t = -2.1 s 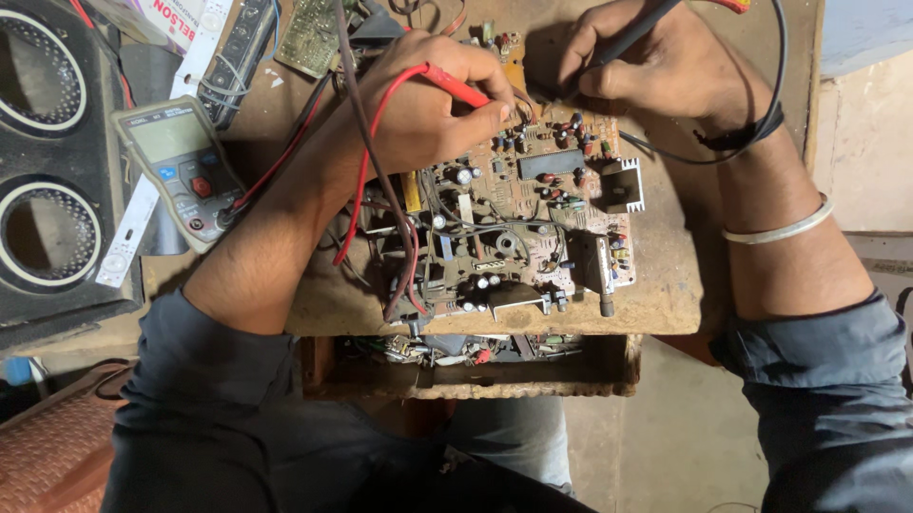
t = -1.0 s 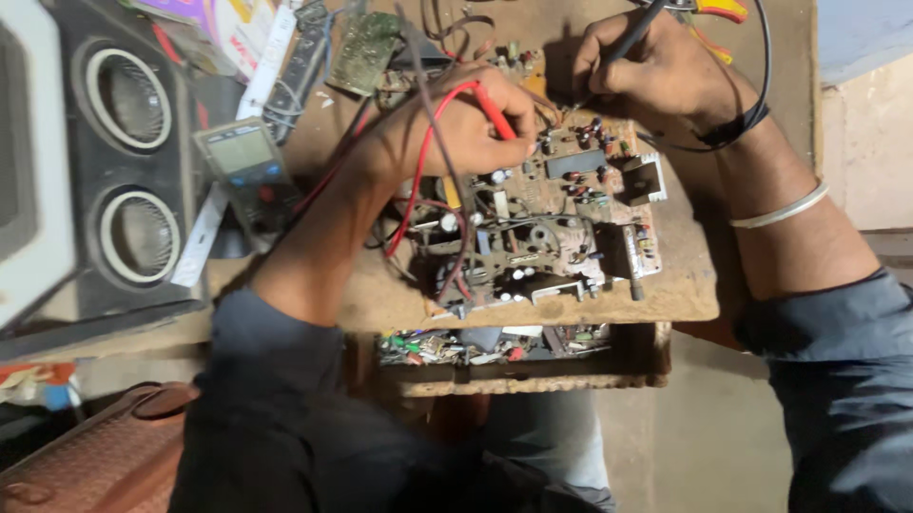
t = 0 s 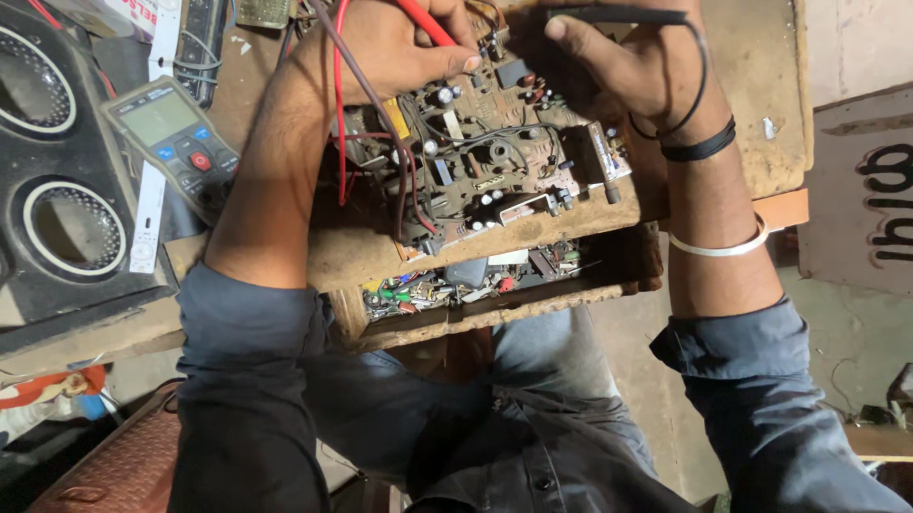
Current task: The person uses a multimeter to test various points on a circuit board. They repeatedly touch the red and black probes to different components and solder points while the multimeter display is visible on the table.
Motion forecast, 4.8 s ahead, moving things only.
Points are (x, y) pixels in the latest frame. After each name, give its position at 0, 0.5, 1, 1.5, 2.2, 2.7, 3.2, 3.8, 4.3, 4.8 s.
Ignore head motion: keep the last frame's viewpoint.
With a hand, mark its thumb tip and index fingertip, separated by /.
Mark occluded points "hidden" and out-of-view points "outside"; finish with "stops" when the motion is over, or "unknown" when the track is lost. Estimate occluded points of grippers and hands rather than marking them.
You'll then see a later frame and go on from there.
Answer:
black multimeter probe: (606, 14) (603, 121) (580, 110) (578, 107) (567, 111) (575, 113) (572, 110) stops
right hand: (562, 32)/(564, 12) (536, 122)/(556, 92) (547, 104)/(545, 101) (541, 97)/(542, 95) (526, 106)/(533, 100) (530, 104)/(531, 89) (519, 98)/(526, 89) stops

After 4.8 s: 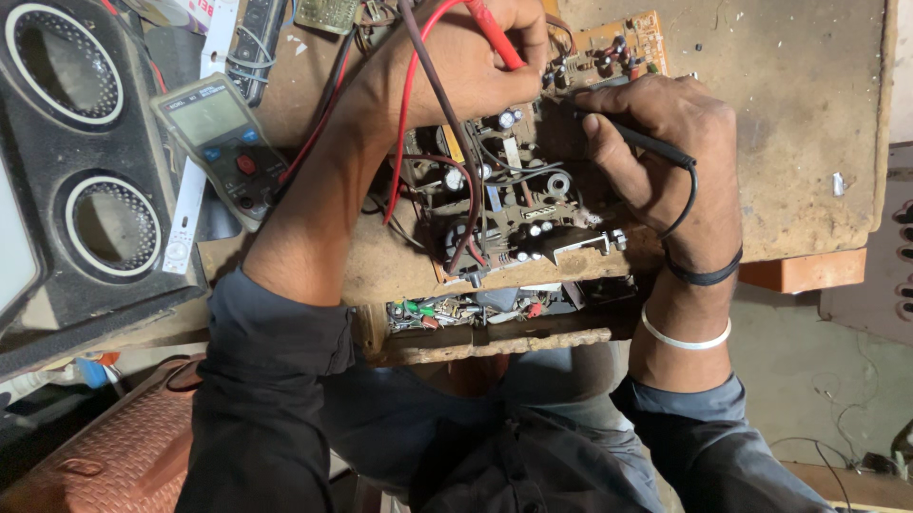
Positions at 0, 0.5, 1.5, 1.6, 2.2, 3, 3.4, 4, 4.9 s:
black multimeter probe: (641, 140) (640, 140) (644, 140) (641, 143) (637, 142) (611, 153) (616, 155) (620, 150) (640, 155)
left hand: (533, 80)/(528, 69) (541, 78)/(531, 70) (546, 76)/(531, 66) (547, 76)/(531, 66) (551, 81)/(532, 66) stops
right hand: (594, 123)/(595, 111) (593, 122)/(596, 112) (594, 125)/(597, 111) (593, 127)/(593, 113) (587, 126)/(587, 102) (567, 139)/(575, 95) (566, 146)/(580, 108) (569, 134)/(575, 101) (580, 134)/(608, 116)

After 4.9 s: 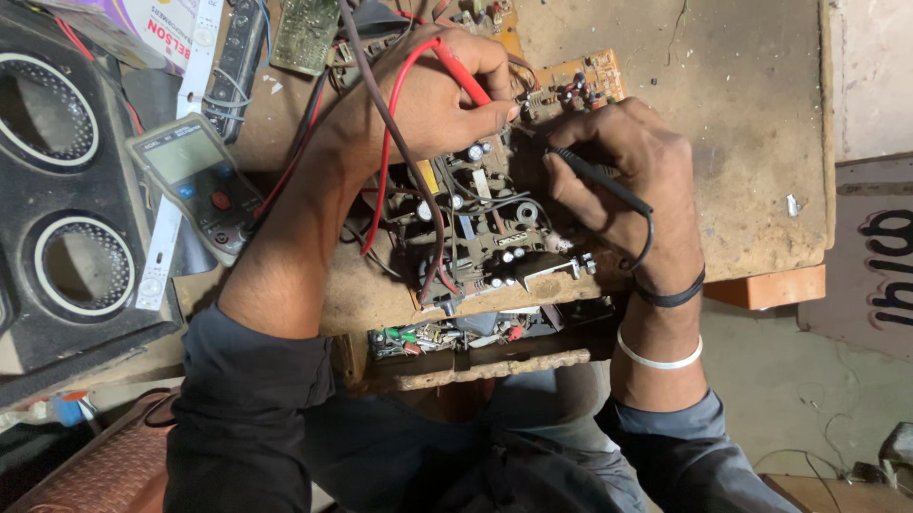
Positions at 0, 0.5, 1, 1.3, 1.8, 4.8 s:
red multimeter probe: (464, 76) (464, 73) (465, 72) (463, 68) (450, 76) (449, 92)
black multimeter probe: (596, 177) (606, 160) (620, 131) (716, 82) (565, 59) hidden
right hand: (540, 159)/(565, 141) (545, 142)/(571, 131) (572, 121)/(589, 104) (700, 78)/(678, 66) (593, 22)/(572, 41) unknown

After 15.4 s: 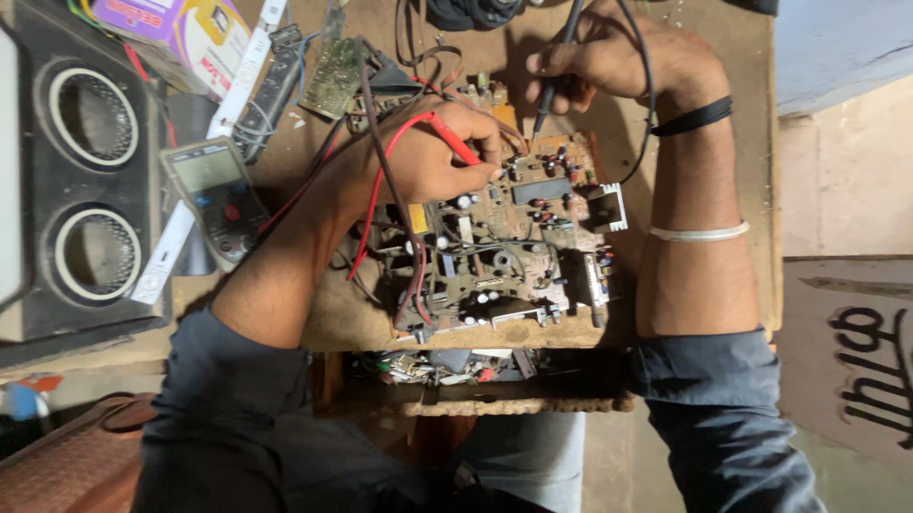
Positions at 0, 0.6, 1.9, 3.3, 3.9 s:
black multimeter probe: (555, 71) (558, 66) (563, 74) (564, 66) (548, 50)
right hand: (538, 65)/(545, 83) (539, 62)/(543, 83) (543, 60)/(544, 86) (549, 47)/(549, 69) (546, 25)/(548, 41)

